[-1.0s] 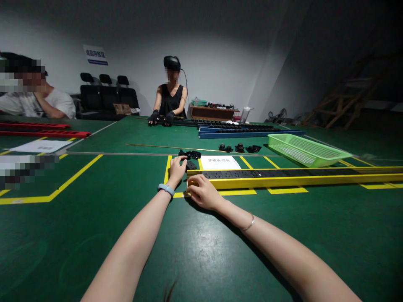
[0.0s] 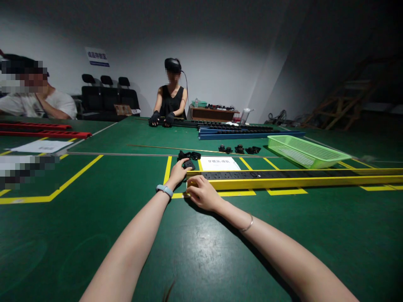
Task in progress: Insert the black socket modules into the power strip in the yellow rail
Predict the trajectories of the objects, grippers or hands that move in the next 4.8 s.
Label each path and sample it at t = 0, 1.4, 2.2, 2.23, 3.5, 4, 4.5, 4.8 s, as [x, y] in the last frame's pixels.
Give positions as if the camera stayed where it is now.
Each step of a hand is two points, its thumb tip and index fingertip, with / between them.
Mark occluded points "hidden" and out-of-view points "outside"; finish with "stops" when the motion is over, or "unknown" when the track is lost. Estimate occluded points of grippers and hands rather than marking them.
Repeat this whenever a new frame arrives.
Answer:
black socket module: [188, 164] [182, 178] stops
left hand: [192, 168]/[189, 160] [183, 178]/[184, 171] stops

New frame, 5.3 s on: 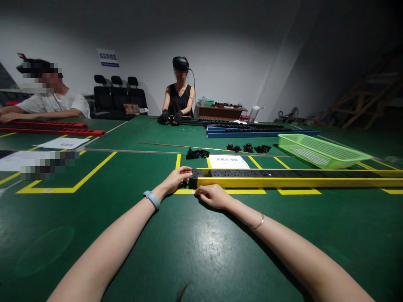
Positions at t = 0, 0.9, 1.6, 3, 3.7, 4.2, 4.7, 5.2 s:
yellow rail power strip: [303, 179] [303, 179] [303, 179] [318, 182] [275, 181] [274, 181] [272, 179] [268, 177]
black socket module: [196, 174] [201, 174] [202, 174] [206, 174] [153, 172] stops
left hand: [193, 174]/[193, 170] [194, 175]/[196, 170] [193, 179]/[198, 172] [202, 184]/[200, 185] [149, 183]/[145, 185] [147, 182]/[141, 185] stops
right hand: [201, 195]/[196, 195] [202, 195]/[196, 195] [202, 196]/[196, 195] [221, 181]/[216, 172] [243, 179]/[237, 171] [252, 181]/[245, 173] [259, 180]/[252, 173] [254, 179]/[250, 175]

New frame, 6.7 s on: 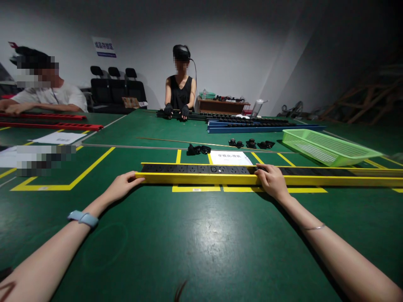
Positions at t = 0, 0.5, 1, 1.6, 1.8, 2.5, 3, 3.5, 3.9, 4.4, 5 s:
yellow rail power strip: [271, 177] [270, 177] [270, 176] [271, 176] [273, 176] [282, 179] [308, 178] [310, 177] [313, 177] [319, 178] [314, 177]
black socket module: [149, 168] [150, 169] [149, 168] [150, 168] [150, 169] [150, 168] [195, 171] [202, 171] [205, 171] hidden hidden
left hand: [145, 180]/[145, 178] [146, 179]/[145, 179] [146, 179]/[145, 179] [145, 179]/[142, 173] [145, 179]/[143, 173] [147, 179]/[145, 172] [191, 181]/[191, 175] [199, 181]/[199, 175] [199, 182]/[201, 175] [200, 183]/[205, 176] [197, 182]/[198, 182]
right hand: [259, 173]/[255, 175] [260, 173]/[256, 175] [261, 173]/[256, 175] [264, 171]/[258, 175] [265, 172]/[259, 175] [230, 206]/[226, 206] [180, 250]/[195, 244] [180, 221]/[188, 224] [180, 223]/[188, 224] [202, 186]/[200, 180] [202, 177]/[202, 178]

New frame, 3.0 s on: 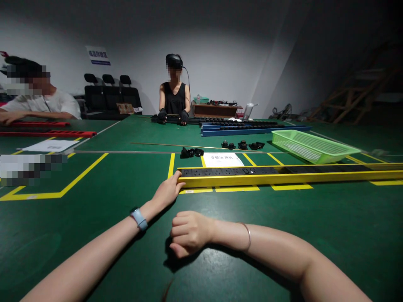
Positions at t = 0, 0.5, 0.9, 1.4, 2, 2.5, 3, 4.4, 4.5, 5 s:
yellow rail power strip: [290, 175] [294, 175] [295, 175] [299, 175] [296, 175] [298, 175] [299, 175] [304, 175] stops
black socket module: [186, 173] [194, 173] [196, 172] hidden hidden hidden hidden hidden [218, 171] [218, 171]
left hand: [183, 183]/[183, 177] [190, 182]/[191, 177] [191, 183]/[192, 177] [191, 184]/[196, 177] [189, 183]/[190, 183] [190, 183]/[190, 183] [188, 184]/[187, 185] [192, 171]/[194, 175] [186, 160]/[188, 163] [188, 158]/[187, 152]
right hand: [170, 249]/[185, 243] [171, 222]/[179, 225] [171, 224]/[179, 224] [193, 187]/[191, 181] [193, 178]/[193, 179] [197, 174]/[197, 177] [202, 173]/[201, 177] [201, 178]/[198, 177] [198, 185]/[193, 184] [188, 194]/[184, 195]

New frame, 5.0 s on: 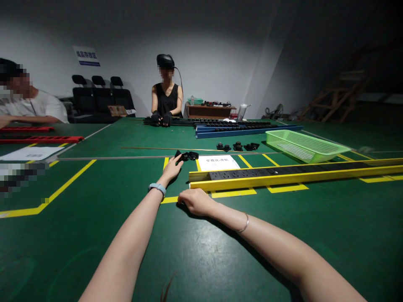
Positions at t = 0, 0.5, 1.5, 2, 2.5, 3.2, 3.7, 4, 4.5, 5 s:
black socket module: [179, 157] [174, 161] [179, 169] [179, 175] [180, 175] [177, 174] [182, 180] stops
left hand: [183, 162]/[181, 156] [177, 161]/[175, 159] [186, 172]/[182, 163] [184, 181]/[181, 169] [184, 182]/[182, 169] [182, 177]/[181, 168] [183, 183]/[189, 174] stops

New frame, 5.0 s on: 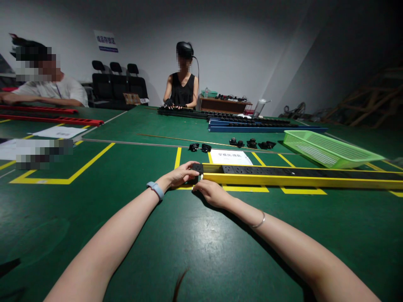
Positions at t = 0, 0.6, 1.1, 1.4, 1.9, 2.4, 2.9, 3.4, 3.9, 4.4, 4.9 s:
black socket module: [197, 169] [198, 169] [198, 168] [199, 168] [200, 168] [201, 169] [202, 169] [206, 169] [207, 169] [207, 169] [215, 169]

